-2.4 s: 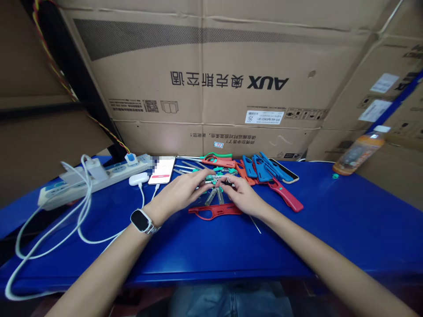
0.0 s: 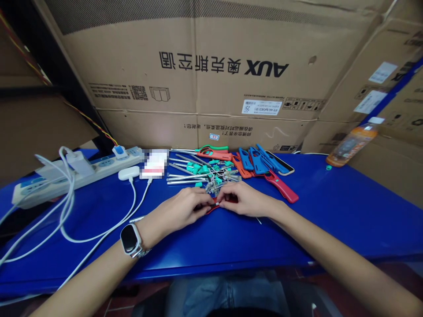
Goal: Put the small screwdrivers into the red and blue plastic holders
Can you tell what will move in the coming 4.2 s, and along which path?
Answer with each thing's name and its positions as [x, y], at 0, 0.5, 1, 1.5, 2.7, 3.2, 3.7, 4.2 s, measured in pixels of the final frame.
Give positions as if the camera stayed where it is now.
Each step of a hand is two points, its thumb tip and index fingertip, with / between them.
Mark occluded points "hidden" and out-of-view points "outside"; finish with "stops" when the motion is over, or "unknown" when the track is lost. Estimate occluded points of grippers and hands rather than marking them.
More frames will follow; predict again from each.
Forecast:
metal nozzle tube: [137, 219] [141, 218] [146, 215] [146, 209] [147, 208] [147, 208] [153, 208] [156, 206]
clear lighter gas tank: hidden hidden hidden [219, 188] [230, 199] [228, 199] [225, 196] [231, 202]
left hand: [210, 207]/[216, 209] [210, 207]/[211, 213] [213, 215]/[215, 211] [213, 209]/[213, 210] [215, 212]/[214, 201] [216, 212]/[215, 201] [221, 198]/[217, 203] [221, 214]/[219, 203]
right hand: [221, 205]/[218, 207] [222, 205]/[217, 206] [221, 205]/[219, 208] [218, 190]/[219, 188] [228, 202]/[226, 201] [227, 201]/[225, 200] [228, 199]/[225, 196] [233, 204]/[229, 202]

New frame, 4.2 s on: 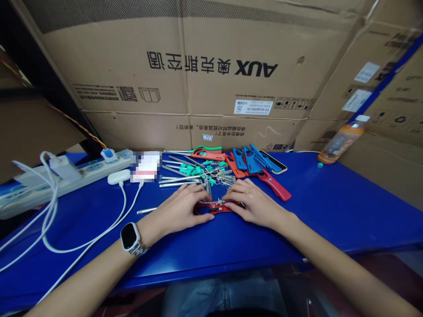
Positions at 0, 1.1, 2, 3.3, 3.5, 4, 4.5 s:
red lighter shell, lower half: [215, 208] [216, 211] [217, 209] [211, 203] stops
clear lighter gas tank: [224, 203] [220, 203] [225, 206] [216, 199] hidden hidden hidden
left hand: [214, 216]/[212, 205] [219, 210]/[216, 206] [217, 216]/[212, 207] [196, 199]/[199, 200] [196, 200]/[198, 202] [194, 195]/[195, 201] [191, 199]/[193, 205]
right hand: [225, 205]/[222, 203] [225, 206]/[220, 203] [227, 207]/[225, 208] [221, 198]/[220, 200] [214, 197]/[211, 195] [211, 197]/[207, 199] [213, 198]/[211, 201]

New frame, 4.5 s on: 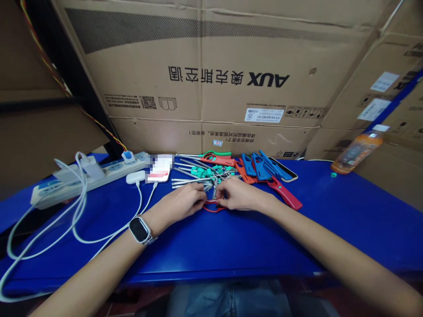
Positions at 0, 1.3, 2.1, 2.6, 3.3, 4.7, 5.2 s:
red lighter shell, lower half: [217, 206] [218, 207] [221, 208] [228, 207] stops
teal plastic trigger: hidden hidden hidden hidden hidden [222, 181] [220, 192]
left hand: [202, 201]/[203, 207] [200, 202]/[202, 202] [203, 202]/[203, 207] [203, 203]/[205, 201] [208, 182]/[206, 187] [222, 189]/[218, 195] [218, 188]/[219, 187]
right hand: [222, 202]/[220, 205] [224, 202]/[220, 204] [226, 201]/[222, 204] [225, 189]/[225, 193] [225, 172]/[222, 171] [220, 177]/[223, 184] [217, 184]/[222, 190]

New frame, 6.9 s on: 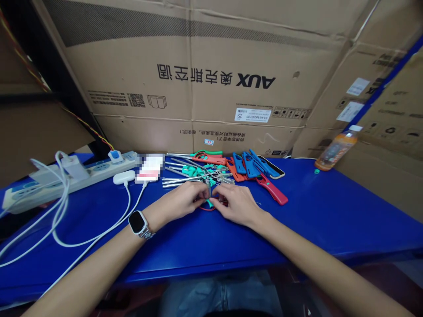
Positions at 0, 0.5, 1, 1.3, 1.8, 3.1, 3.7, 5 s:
red lighter shell, lower half: [209, 207] [208, 204] [209, 206] [210, 205] [210, 205] [220, 205] stops
left hand: [204, 199]/[206, 201] [202, 207]/[203, 210] [209, 207]/[205, 210] [208, 206]/[206, 209] [207, 207]/[206, 211] [196, 201]/[200, 201] [213, 180]/[214, 183] [207, 180]/[206, 182]
right hand: [212, 200]/[215, 199] [213, 203]/[210, 201] [214, 202]/[214, 204] [215, 201]/[216, 203] [214, 200]/[214, 203] [214, 162]/[211, 161] [238, 177]/[236, 177] [227, 186]/[225, 185]

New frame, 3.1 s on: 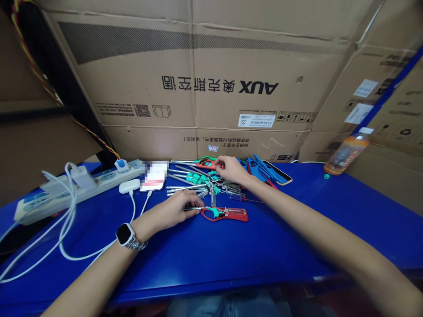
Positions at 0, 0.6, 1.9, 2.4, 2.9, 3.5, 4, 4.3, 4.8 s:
left hand: [200, 211]/[204, 210] [217, 189]/[218, 191] [211, 188]/[210, 191] [198, 178]/[201, 177] [194, 179]/[198, 179] [191, 178]/[195, 179] [193, 179]/[196, 181] [198, 177]/[201, 178] [232, 171]/[237, 172]
right hand: [218, 168]/[215, 168] [243, 184]/[240, 184] [231, 194]/[230, 193] [222, 170]/[219, 166] [221, 161]/[218, 158] [219, 164]/[215, 163] [224, 167]/[220, 165] [232, 166]/[229, 165] [247, 178]/[248, 176]

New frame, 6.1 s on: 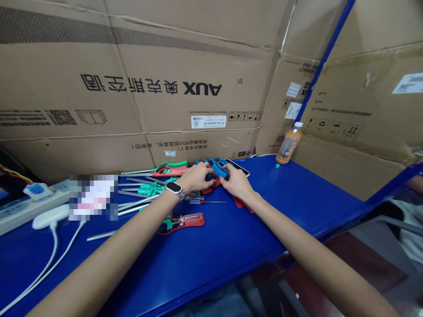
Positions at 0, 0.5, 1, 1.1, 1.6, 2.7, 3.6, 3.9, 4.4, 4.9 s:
red lighter shell, lower half: [183, 222] [183, 222] [183, 222] [183, 222] [183, 222] [178, 227] [176, 232] [172, 235] stops
red lighter shell, cover half: [208, 188] [208, 188] [207, 182] [205, 178] [181, 185] [180, 222] [178, 226] stops
metal nozzle tube: [102, 235] [102, 235] [102, 235] [102, 235] hidden hidden [130, 235] [58, 262] [58, 274] [40, 286]
teal plastic trigger: [169, 225] [169, 225] [169, 225] [169, 225] [169, 225] [168, 225] [170, 230] [162, 234] [162, 236] hidden
spare red plastic shell: [241, 203] [236, 194] [234, 203] stops
small clear-handled screwdriver: [203, 202] [203, 202] [203, 202] [203, 202] [203, 202] [203, 202] [203, 202] [203, 202] [190, 200] [185, 193]
left hand: [215, 181]/[214, 178] [212, 176]/[216, 178] [199, 180]/[200, 184] [195, 182]/[197, 187] [172, 201]/[180, 196] [151, 228]/[153, 225] [150, 235]/[151, 228] [166, 233]/[166, 231] [176, 238]/[176, 227] [166, 227]/[171, 229]
right hand: [221, 177]/[221, 170] [221, 171]/[223, 168] [218, 174]/[220, 173] [217, 174]/[219, 175] [179, 186]/[180, 188] [182, 227]/[182, 218] [184, 233]/[184, 221] [175, 235]/[176, 225] [191, 205]/[195, 203] [169, 173]/[179, 178]

